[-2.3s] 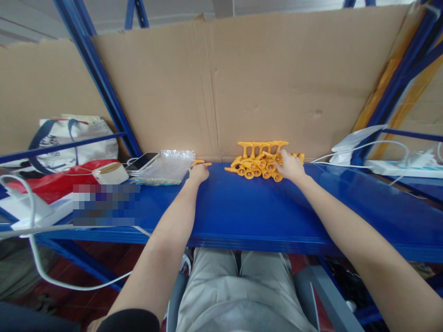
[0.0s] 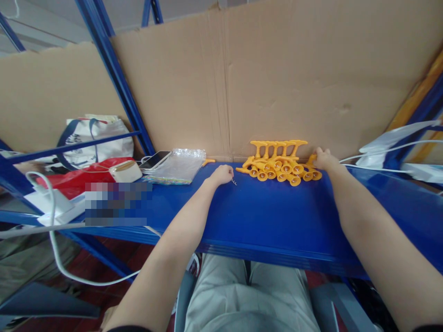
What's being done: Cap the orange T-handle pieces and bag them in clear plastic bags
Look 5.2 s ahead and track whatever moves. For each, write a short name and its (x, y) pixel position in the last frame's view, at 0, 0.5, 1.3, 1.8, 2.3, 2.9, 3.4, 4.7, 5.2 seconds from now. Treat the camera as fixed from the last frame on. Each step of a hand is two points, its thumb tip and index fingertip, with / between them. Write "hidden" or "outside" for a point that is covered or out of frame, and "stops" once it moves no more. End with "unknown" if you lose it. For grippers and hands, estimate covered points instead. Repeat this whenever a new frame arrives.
orange T-handle corkscrew: (230, 177) (231, 177) (230, 178) (231, 177) (230, 175) (233, 161) (241, 167) (250, 168) (250, 166)
orange tube cap: hidden hidden hidden (334, 170) (332, 168) (295, 156) (274, 167) (269, 168) (273, 166)
orange tube cap: (312, 160) (312, 161) (324, 169) (334, 176) (344, 168) stops
left hand: (227, 175)/(233, 177) (227, 176)/(233, 177) (227, 176)/(233, 177) (227, 175)/(233, 175) (225, 175)/(230, 172) (230, 166)/(233, 160) (239, 170)/(243, 164) (249, 171)/(249, 164) (250, 171)/(249, 163)

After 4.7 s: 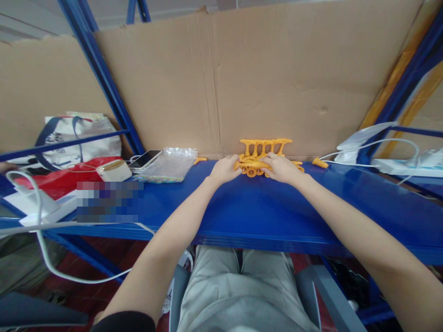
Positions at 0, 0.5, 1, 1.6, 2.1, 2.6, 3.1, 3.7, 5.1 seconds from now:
right hand: (262, 167)/(257, 162) (262, 170)/(258, 159) (261, 155)/(268, 170) (263, 166)/(264, 166) (261, 165)/(267, 165) (263, 155)/(267, 169) (261, 161)/(264, 165) (262, 167)/(262, 163) (262, 156)/(264, 161)

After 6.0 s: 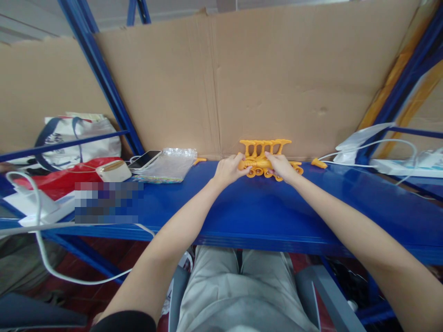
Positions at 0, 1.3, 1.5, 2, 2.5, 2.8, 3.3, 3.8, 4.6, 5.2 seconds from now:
orange T-handle corkscrew: (244, 164) (244, 166) (244, 166) (246, 165) (247, 165) (247, 165) (243, 163) (255, 148) (263, 156) (262, 156)
orange tube cap: (262, 163) (261, 166) (262, 166) (263, 165) (265, 166) (266, 166) (261, 165) (272, 151) (275, 161) (273, 161)
left hand: (249, 167)/(243, 161) (250, 168)/(243, 164) (250, 169)/(244, 164) (251, 169)/(245, 162) (252, 169)/(245, 162) (252, 169)/(245, 162) (243, 167)/(242, 158) (205, 170)/(195, 164) (205, 169)/(201, 167) (215, 168)/(215, 169)
right hand: (266, 153)/(267, 164) (265, 157)/(270, 167) (267, 157)/(271, 168) (268, 158)/(271, 166) (267, 161)/(268, 166) (265, 161)/(270, 169) (261, 160)/(262, 166) (271, 147)/(276, 150) (270, 162)/(271, 157) (269, 162)/(271, 154)

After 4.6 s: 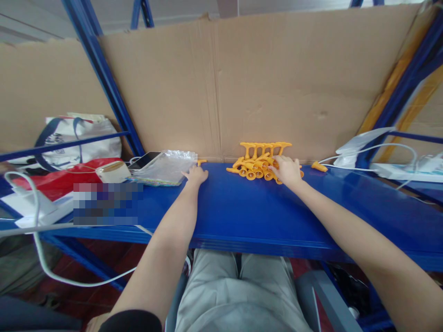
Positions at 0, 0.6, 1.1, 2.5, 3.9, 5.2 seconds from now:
orange T-handle corkscrew: (201, 161) (207, 163) (221, 170) (214, 168) stops
left hand: (205, 171)/(201, 169) (215, 170)/(215, 171) (221, 167)/(220, 172) (216, 175)/(224, 172) stops
right hand: (271, 165)/(271, 159) (269, 165)/(271, 157) (267, 168)/(267, 159) (266, 168)/(263, 161) (310, 170)/(313, 169) (317, 168)/(318, 164)

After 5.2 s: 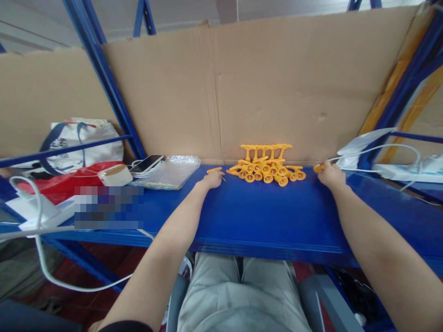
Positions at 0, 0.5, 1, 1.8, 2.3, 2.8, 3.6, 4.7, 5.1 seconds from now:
orange T-handle corkscrew: (215, 171) (220, 175) (218, 175) (216, 173) (229, 165) (235, 168) (237, 169) stops
orange tube cap: (319, 169) hidden hidden (287, 159) (276, 163) (268, 167) (270, 168) (260, 168) (258, 169)
left hand: (220, 177)/(225, 175) (220, 176)/(224, 171) (215, 176)/(217, 171) (216, 172)/(210, 169) (228, 167)/(226, 161) (235, 172)/(233, 165) (236, 172)/(234, 166) (239, 174)/(238, 169) (238, 174)/(238, 168)

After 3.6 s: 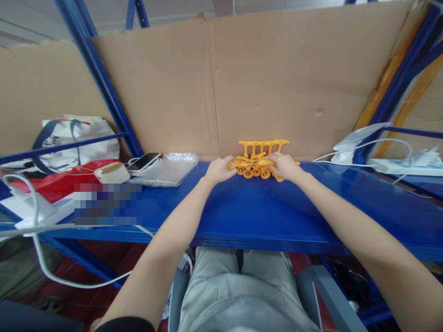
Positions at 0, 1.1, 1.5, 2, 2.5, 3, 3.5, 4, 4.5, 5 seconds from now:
orange tube cap: (267, 163) (258, 164) stops
right hand: (269, 165)/(262, 160) (256, 169)/(252, 159) (257, 160)/(262, 169) (257, 161)/(259, 168) (259, 154)/(262, 171) (259, 154)/(262, 174) (257, 169)/(257, 165) (257, 157)/(263, 171) (259, 155)/(262, 172) (261, 167)/(260, 163)

